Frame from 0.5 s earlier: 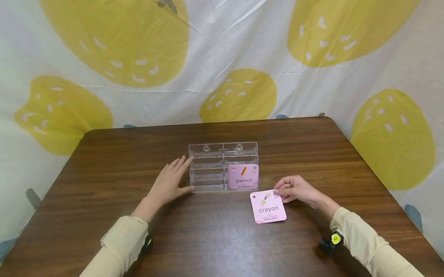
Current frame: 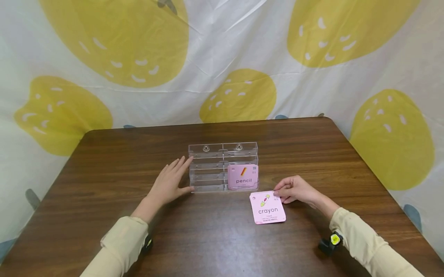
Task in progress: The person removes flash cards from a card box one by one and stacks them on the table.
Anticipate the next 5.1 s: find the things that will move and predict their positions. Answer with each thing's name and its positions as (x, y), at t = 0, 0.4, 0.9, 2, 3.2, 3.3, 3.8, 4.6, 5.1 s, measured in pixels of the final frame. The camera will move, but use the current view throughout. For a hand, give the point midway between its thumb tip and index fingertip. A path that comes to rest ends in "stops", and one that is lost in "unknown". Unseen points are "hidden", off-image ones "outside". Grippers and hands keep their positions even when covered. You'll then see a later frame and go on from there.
right hand: (274, 190) (278, 188) (280, 178) (265, 167) (257, 166) stops

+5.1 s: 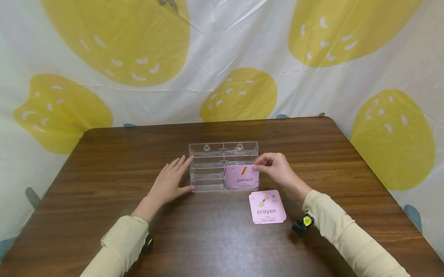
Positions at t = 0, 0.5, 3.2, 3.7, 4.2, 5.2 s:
pink pencil flash card: (245, 176) (246, 174) (267, 203) stops
right hand: (254, 165) (256, 163) (274, 186) (275, 188) stops

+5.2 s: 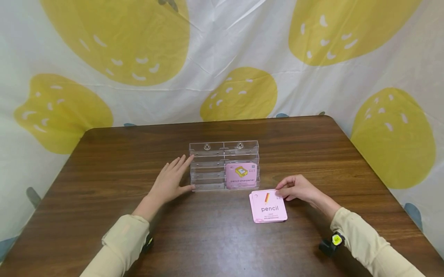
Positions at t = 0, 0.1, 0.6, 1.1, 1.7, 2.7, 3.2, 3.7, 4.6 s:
right hand: (276, 189) (276, 189) (278, 188) (275, 181) (269, 171) (259, 166) stops

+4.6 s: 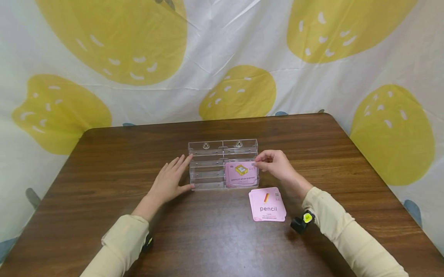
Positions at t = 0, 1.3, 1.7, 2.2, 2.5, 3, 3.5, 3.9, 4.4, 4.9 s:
pink pencil sharpener flash card: (242, 174) (251, 165) (255, 172) (262, 182) (264, 187) (265, 194) (267, 201) (267, 203) stops
right hand: (256, 162) (265, 154) (268, 159) (273, 167) (274, 171) (276, 177) (277, 183) (277, 186) (277, 188) (279, 177)

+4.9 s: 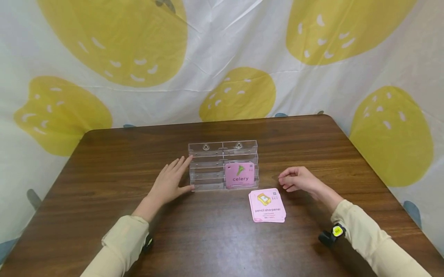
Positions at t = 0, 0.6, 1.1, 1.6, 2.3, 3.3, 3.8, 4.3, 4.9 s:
pink celery flash card: (240, 175) (240, 175) (240, 175) (240, 175) (240, 175) (242, 173) (244, 169) (246, 168) (251, 177)
right hand: (278, 178) (266, 170) (260, 167) (254, 165) (252, 165) (255, 161) (257, 158) (261, 157) (265, 163)

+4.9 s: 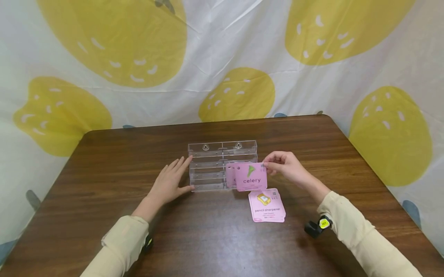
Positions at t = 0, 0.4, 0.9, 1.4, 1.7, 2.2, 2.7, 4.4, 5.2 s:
pink celery flash card: (251, 177) (256, 185) (264, 190) (267, 199) (267, 202) stops
right hand: (264, 163) (267, 168) (274, 174) (276, 182) (275, 185) (276, 188) (276, 188) (263, 169) (256, 164)

